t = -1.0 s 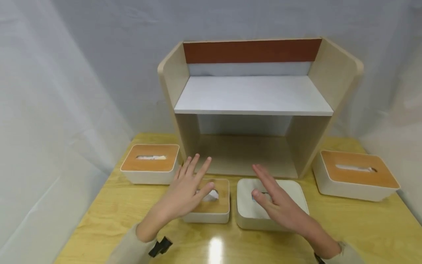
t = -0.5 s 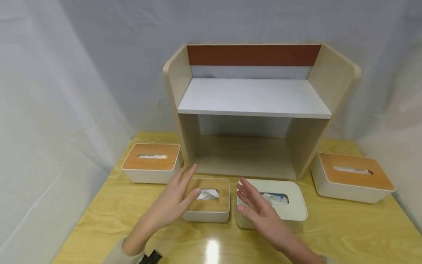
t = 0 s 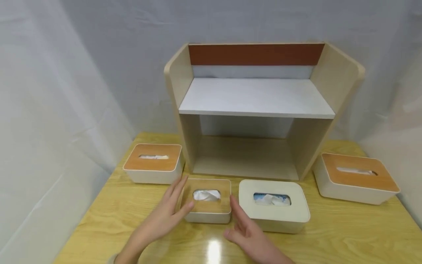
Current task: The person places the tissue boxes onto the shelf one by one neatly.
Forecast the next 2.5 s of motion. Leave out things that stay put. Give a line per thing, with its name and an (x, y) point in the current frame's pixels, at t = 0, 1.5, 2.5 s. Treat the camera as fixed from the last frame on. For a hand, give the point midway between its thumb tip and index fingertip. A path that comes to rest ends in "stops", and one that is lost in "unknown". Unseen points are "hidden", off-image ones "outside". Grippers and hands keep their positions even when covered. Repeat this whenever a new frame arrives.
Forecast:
small white tissue box with wooden lid: (207, 200) (206, 191) (212, 167)
left hand: (186, 186) (185, 185) (191, 164)
right hand: (221, 208) (215, 199) (217, 172)

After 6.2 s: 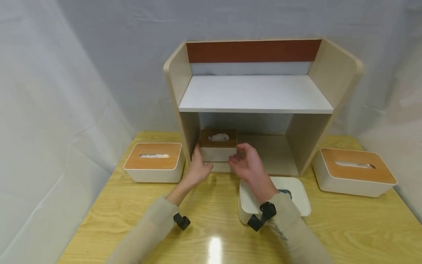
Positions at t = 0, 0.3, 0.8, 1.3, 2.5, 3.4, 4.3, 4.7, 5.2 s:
cream rounded tissue box: (274, 201) (274, 201) (274, 201) (274, 201) (274, 202) (274, 202) (273, 186) (272, 182) (273, 177)

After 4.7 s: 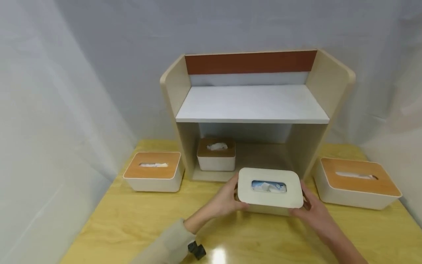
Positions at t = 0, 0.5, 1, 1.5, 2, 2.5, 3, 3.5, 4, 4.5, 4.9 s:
cream rounded tissue box: (270, 191) (271, 187) (269, 184) (268, 177) (267, 172) (266, 168) (266, 165) (266, 161) (267, 158) stops
left hand: (243, 186) (243, 181) (239, 177) (238, 174) (236, 174) (237, 170) (237, 167) stops
right hand: (286, 191) (287, 188) (286, 185) (285, 179) (286, 178) (285, 174) (285, 171) (284, 169) (284, 165) (283, 164) (284, 170)

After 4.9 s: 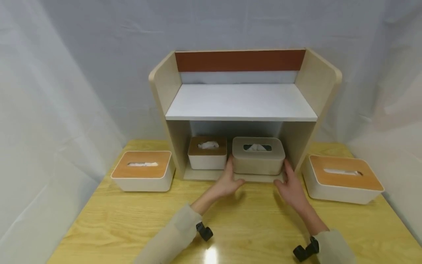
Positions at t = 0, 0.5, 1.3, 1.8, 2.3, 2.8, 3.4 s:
left hand: (230, 165) (224, 169) (200, 172) (171, 169) (135, 167) (120, 168) (118, 172)
right hand: (274, 167) (266, 175) (233, 182) (206, 185) (185, 185) (169, 180) (161, 180)

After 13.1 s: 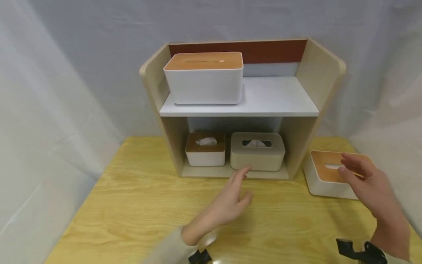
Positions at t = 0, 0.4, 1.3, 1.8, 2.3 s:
left hand: (244, 176) (282, 183) (307, 178) (310, 180) unknown
right hand: (330, 159) (360, 164) (365, 173) (359, 176) unknown

